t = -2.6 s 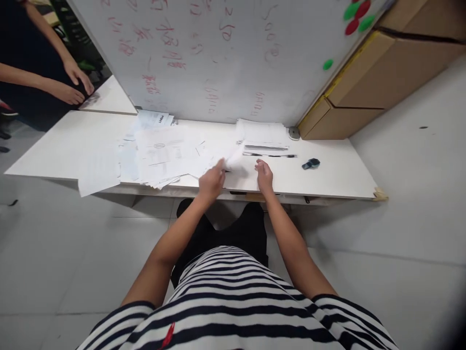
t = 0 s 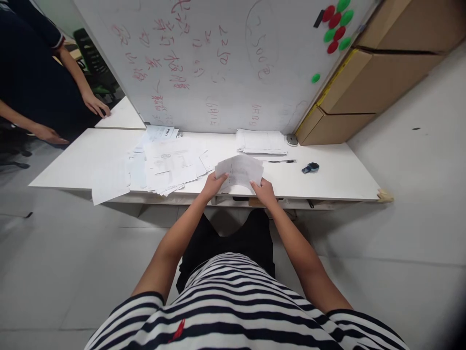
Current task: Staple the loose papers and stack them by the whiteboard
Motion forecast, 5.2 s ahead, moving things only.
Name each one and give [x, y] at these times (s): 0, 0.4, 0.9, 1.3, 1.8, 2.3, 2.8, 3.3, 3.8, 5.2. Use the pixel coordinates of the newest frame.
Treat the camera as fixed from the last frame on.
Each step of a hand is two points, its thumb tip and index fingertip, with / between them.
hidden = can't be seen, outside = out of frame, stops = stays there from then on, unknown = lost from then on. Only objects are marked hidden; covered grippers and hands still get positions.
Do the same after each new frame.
black stapler: [224, 172] [224, 172] [224, 172] [224, 172] [229, 171] [230, 175] [229, 175] [232, 175] stops
set of printed white papers: [239, 172] [240, 175] [240, 172] [240, 176] [272, 192] [257, 195] [245, 193] stops
left hand: [229, 173]/[228, 171] [227, 175]/[227, 174] [229, 177]/[228, 179] [232, 178]/[232, 181] [231, 176]/[229, 169] [232, 180]/[230, 174] [232, 180]/[231, 172] [233, 176]/[234, 172] [232, 176]/[234, 173] [240, 166]/[235, 157]
right hand: [252, 180]/[250, 177] [248, 183]/[250, 180] [249, 186]/[248, 188] [253, 188]/[250, 190] [281, 206]/[278, 207] [268, 208]/[265, 212] [257, 204]/[255, 208] [257, 204]/[254, 209] [263, 208]/[260, 211] [258, 206]/[256, 210]

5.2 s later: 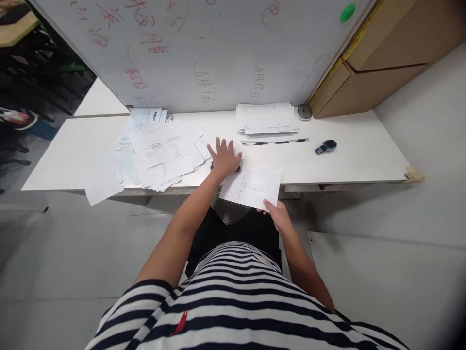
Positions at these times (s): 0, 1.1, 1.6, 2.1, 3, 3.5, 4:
black stapler: [234, 168] [224, 168] [222, 165] [222, 165] [220, 163] stops
set of printed white papers: [251, 187] [261, 190] [263, 189] [259, 190] [260, 116] [266, 118] [266, 118]
left hand: [241, 153]/[235, 142] [225, 170]/[221, 163] [223, 168]/[220, 162] [221, 168]/[220, 161] [226, 168]/[221, 162] [226, 168]/[220, 162] [221, 164]/[218, 155]
right hand: [263, 199]/[261, 202] [276, 201]/[273, 205] [281, 201]/[279, 206] [276, 203]/[274, 208] [272, 124]/[274, 120] [268, 140]/[283, 124] [259, 158]/[262, 149]

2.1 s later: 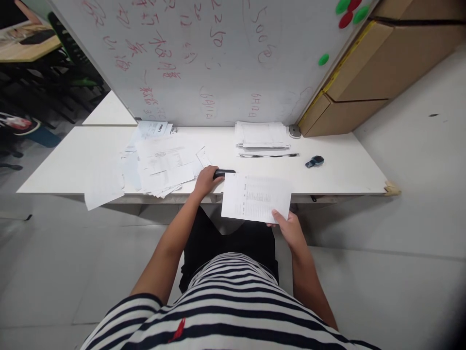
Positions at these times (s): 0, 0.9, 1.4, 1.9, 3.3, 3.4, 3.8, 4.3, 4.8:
set of printed white papers: [256, 197] [256, 133] [261, 134] stops
white paper sheet: hidden [167, 162] [167, 162] [167, 162] [171, 157] [171, 156] [172, 156] [185, 158] [233, 189]
left hand: [221, 177]/[220, 171] [225, 177]/[220, 171] [225, 177]/[220, 172] [221, 173]/[219, 165] [176, 160]/[171, 156] [175, 159]/[169, 155] [169, 161]/[160, 151] [178, 173]/[174, 169] [214, 189]/[216, 184]
right hand: [272, 209]/[270, 215] [267, 140]/[269, 137] [263, 154]/[277, 140] [256, 169]/[259, 162] [256, 169]/[259, 162] [256, 169]/[259, 162] [256, 168]/[259, 162] [256, 168]/[258, 162] [249, 196]/[248, 193]

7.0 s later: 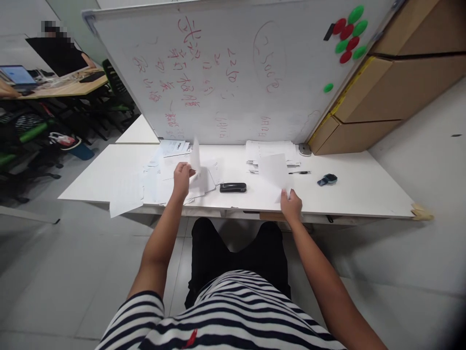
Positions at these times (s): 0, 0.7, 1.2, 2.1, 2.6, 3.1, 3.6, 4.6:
white paper sheet: [274, 178] [335, 177] [264, 208] [261, 208] [258, 220] [249, 216] [248, 194] [243, 194]
white paper sheet: [194, 158] [267, 205] [260, 211] [259, 210] [255, 222] [247, 220] [246, 197] [242, 195]
left hand: [190, 166]/[191, 167] [234, 201]/[233, 204] [234, 203]/[233, 205] [232, 210]/[232, 212] [227, 217]/[229, 220] [230, 211]/[228, 207] [227, 200]/[227, 195] [232, 196]/[231, 193]
right hand: [284, 191]/[283, 195] [329, 201]/[329, 194] [277, 212]/[277, 210] [275, 224]/[274, 216] [273, 225]/[271, 220] [266, 213]/[265, 210] [265, 203]/[264, 197] [257, 201]/[255, 200]

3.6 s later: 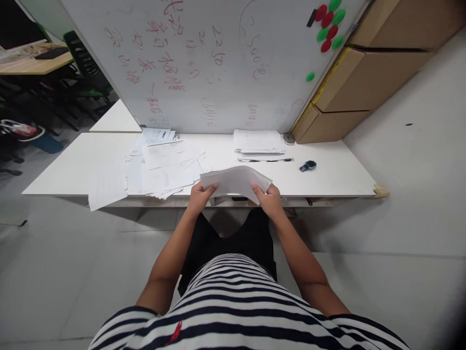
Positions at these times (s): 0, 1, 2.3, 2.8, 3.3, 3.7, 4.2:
white paper sheet: [237, 179] [232, 180] [256, 203] stops
white paper sheet: [235, 181] [232, 181] [256, 203] stops
left hand: [217, 185]/[216, 182] [222, 183]/[221, 181] [231, 188]/[228, 181] [232, 189]/[230, 183] [233, 190]/[230, 184] [243, 170]/[240, 169] [244, 173]/[238, 169]
right hand: [253, 186]/[252, 182] [245, 186]/[244, 186] [267, 213]/[267, 214] [266, 213]/[265, 212] stops

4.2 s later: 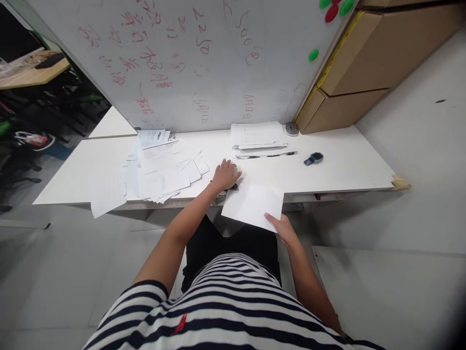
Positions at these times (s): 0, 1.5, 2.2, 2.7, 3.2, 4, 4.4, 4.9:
white paper sheet: [253, 204] [252, 205] [266, 209] [261, 210] [259, 209] [254, 135] [254, 136] [258, 135]
white paper sheet: [253, 204] [252, 205] [266, 209] [261, 210] [259, 209] [254, 135] [254, 136] [258, 135]
left hand: [241, 172]/[236, 167] [231, 186]/[229, 177] [224, 183]/[220, 179] [226, 184]/[221, 179] [226, 185]/[221, 181] [230, 180]/[222, 178] [230, 180]/[223, 178] [227, 181]/[221, 174]
right hand: [266, 214]/[264, 212] [265, 214]/[265, 211] [279, 218]/[280, 217] [274, 218]/[275, 217] [273, 218]/[272, 217] [261, 138]/[265, 134] [264, 138]/[276, 124] [250, 175]/[251, 167]

